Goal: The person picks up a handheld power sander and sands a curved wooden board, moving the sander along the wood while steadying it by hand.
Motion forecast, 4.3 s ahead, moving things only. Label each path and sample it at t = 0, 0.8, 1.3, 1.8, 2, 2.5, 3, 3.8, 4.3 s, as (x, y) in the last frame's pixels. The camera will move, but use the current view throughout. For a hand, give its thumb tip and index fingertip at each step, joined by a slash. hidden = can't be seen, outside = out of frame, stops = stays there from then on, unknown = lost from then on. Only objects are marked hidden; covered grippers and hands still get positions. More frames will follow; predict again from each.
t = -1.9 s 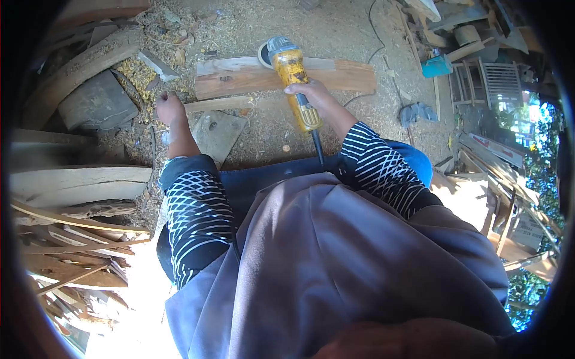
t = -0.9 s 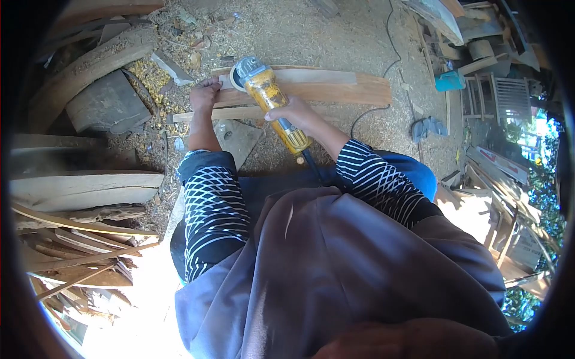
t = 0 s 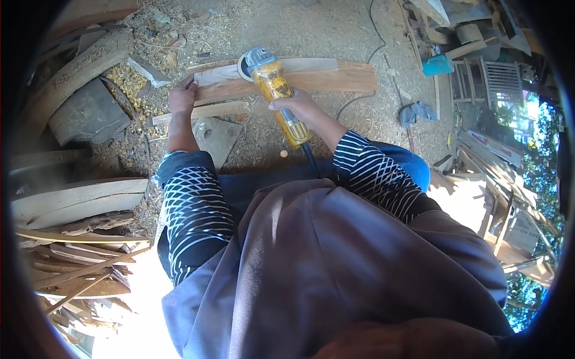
yellow handheld power sander: (276, 89) (347, 71) (331, 62) (362, 72) (368, 74) (358, 73) (305, 89) (340, 87) (357, 87)
narrow pale curved wooden board: (241, 70) (269, 61) (216, 78) (251, 70) (264, 68) (278, 67) (261, 74) (287, 71) hidden
left hand: (196, 81)/(193, 75) (223, 85)/(209, 67) (251, 114)/(235, 122) (303, 89)/(292, 94) (248, 54)/(251, 41) (261, 82)/(254, 59) (243, 88)/(234, 69) (243, 89)/(234, 69) unknown
right hand: (272, 106)/(276, 100) (339, 79)/(336, 79) (327, 70)/(322, 67) (358, 80)/(352, 75) (366, 83)/(361, 80) (355, 84)/(352, 81) (303, 106)/(303, 100) (335, 98)/(333, 96) (351, 94)/(348, 94)

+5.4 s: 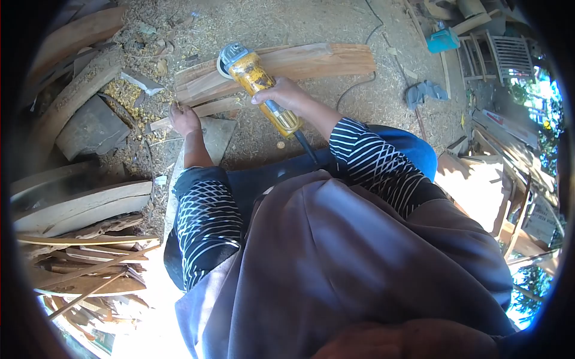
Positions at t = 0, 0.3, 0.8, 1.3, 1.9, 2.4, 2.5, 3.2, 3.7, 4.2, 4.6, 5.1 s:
yellow handheld power sander: (257, 83) (220, 95) (232, 93) (279, 65) (284, 55) (247, 76) (246, 78) (294, 70) (324, 65) (357, 61) (363, 53) (290, 81)
narrow pale curved wooden board: (263, 63) (263, 63) (263, 63) (253, 57) (251, 61) (265, 57) (262, 57) (255, 58) (264, 56) (257, 48) (254, 49) (238, 71)
left hand: (187, 103)/(172, 101) (154, 131)/(154, 130) (161, 120)/(159, 121) (192, 73)/(174, 62) (201, 90)/(208, 71) (201, 74)/(191, 66) (203, 76)/(194, 66) (201, 76)/(197, 65) (200, 76)/(196, 65) (203, 75)/(197, 65) (218, 82)/(218, 61) (196, 94)/(199, 74)
right hand: (256, 102)/(261, 93) (219, 114)/(229, 104) (227, 110)/(235, 103) (269, 83)/(275, 76) (276, 69)/(280, 64) (241, 93)/(248, 85) (241, 94)/(247, 87) (285, 83)/(290, 79) (316, 74)/(317, 74) (348, 63)/(348, 65) (355, 60)/(353, 58) (287, 98)/(290, 90)

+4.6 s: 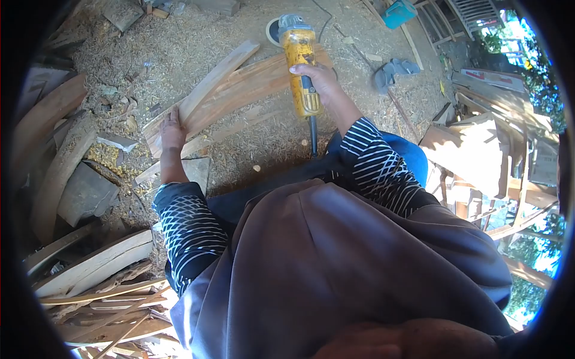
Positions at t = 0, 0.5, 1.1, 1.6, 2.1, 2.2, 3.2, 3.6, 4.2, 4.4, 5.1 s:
yellow handheld power sander: (301, 59) (239, 111) (247, 113) (280, 95) (248, 102) (244, 107) (287, 73) (290, 65) (260, 88) (238, 98) (171, 145)
narrow pale curved wooden board: (206, 84) (195, 113) (195, 112) (203, 101) (205, 107) (204, 107) (219, 102) (222, 91) (211, 99) (200, 103) (182, 129)
left hand: (181, 126)/(175, 107) (165, 142)/(163, 123) (172, 138)/(163, 121) (172, 136)/(164, 119) (177, 137)/(167, 119) (177, 137)/(167, 119) (182, 131)/(170, 115) (201, 113)/(187, 102) (192, 129)/(166, 109) (172, 133)/(144, 125) (166, 155)/(185, 155)
right hand: (292, 70)/(295, 67) (238, 129)/(243, 119) (244, 132)/(249, 125) (274, 107)/(279, 101) (245, 117)/(250, 109) (241, 122)/(247, 114) (279, 83)/(280, 82) (282, 79)/(285, 75) (255, 104)/(259, 95) (234, 117)/(238, 106) (169, 162)/(178, 151)

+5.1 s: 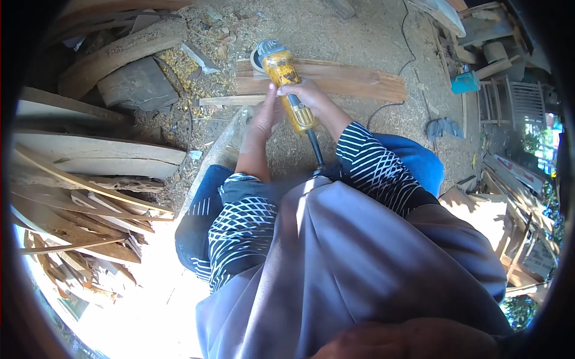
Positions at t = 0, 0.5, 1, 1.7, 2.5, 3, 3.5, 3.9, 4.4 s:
yellow handheld power sander: (285, 80) (282, 84) (293, 82) (334, 69) (300, 85) (314, 89) (334, 89) (348, 87) (368, 88)
narrow pale curved wooden board: (308, 73) (308, 73) (308, 73) (301, 64) (314, 72) (323, 72) (307, 74) (315, 74) (321, 71)
left hand: (269, 86)/(279, 99) (289, 87)/(290, 88) (299, 86)/(299, 87) (263, 71)/(251, 51) (262, 83)/(258, 70) (260, 82)/(259, 69) stops
right hand: (279, 91)/(282, 90) (277, 94)/(283, 97) (288, 93)/(293, 93) (325, 77)/(327, 75) (296, 99)/(298, 95) (308, 100)/(312, 97) (326, 99)/(329, 96) (341, 96)/(343, 95) (361, 94)/(362, 95)

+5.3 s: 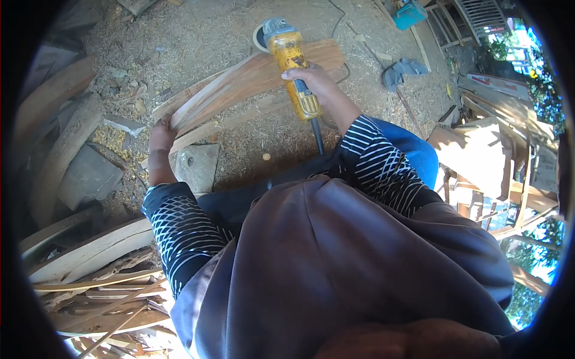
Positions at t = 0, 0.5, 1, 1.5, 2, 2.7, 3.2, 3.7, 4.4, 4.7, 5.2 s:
yellow handheld power sander: (291, 62) (237, 101) (277, 86) (264, 95) (306, 79) (279, 89) (278, 95) (306, 83) (276, 86) (266, 99) (305, 82)
narrow pale curved wooden board: (218, 83) (205, 99) (225, 82) (223, 93) (231, 89) stops
left hand: (176, 130)/(170, 116) (182, 127)/(174, 115) (185, 123)/(175, 110) (193, 120)/(185, 107) (192, 121)/(185, 107) (199, 114)/(190, 99) (199, 114)/(190, 99) (198, 114)/(190, 99) (198, 115)/(191, 99) stops
right hand: (284, 77)/(289, 72) (234, 119)/(242, 112) (271, 101)/(276, 95) (263, 114)/(268, 107) (299, 91)/(304, 88) (277, 105)/(281, 97) (273, 113)/(277, 105) (299, 94)/(302, 91) (273, 103)/(277, 96) (264, 116)/(268, 109) (299, 96)/(304, 91)

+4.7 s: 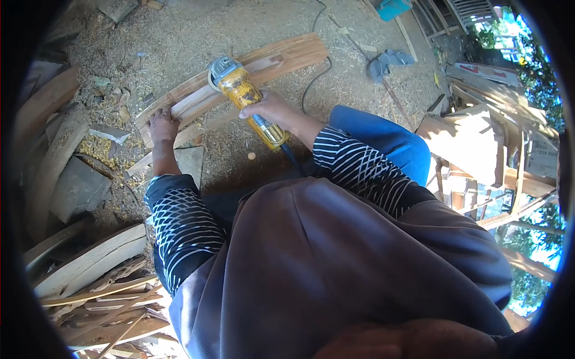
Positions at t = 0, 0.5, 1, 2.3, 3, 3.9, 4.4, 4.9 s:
yellow handheld power sander: (245, 97) (285, 77) (311, 67) (285, 64) (207, 116) (213, 116) (258, 85) (255, 63)
narrow pale curved wooden board: (207, 92) (210, 89) (210, 87) (213, 83) (216, 82) (221, 81) (205, 83) (199, 90)
left hand: (178, 121)/(171, 106) (178, 122)/(171, 105) (178, 120)/(170, 106) (175, 117)/(163, 100) (159, 131)/(155, 117) (160, 131)/(156, 117) (160, 131)/(156, 116) (180, 114)/(171, 93)
right hand: (244, 115)/(248, 107) (278, 92)/(284, 87) (301, 75)/(303, 75) (277, 77)/(280, 73) (210, 136)/(217, 122) (215, 136)/(220, 124) (250, 103)/(257, 95) (245, 80)/(252, 73)

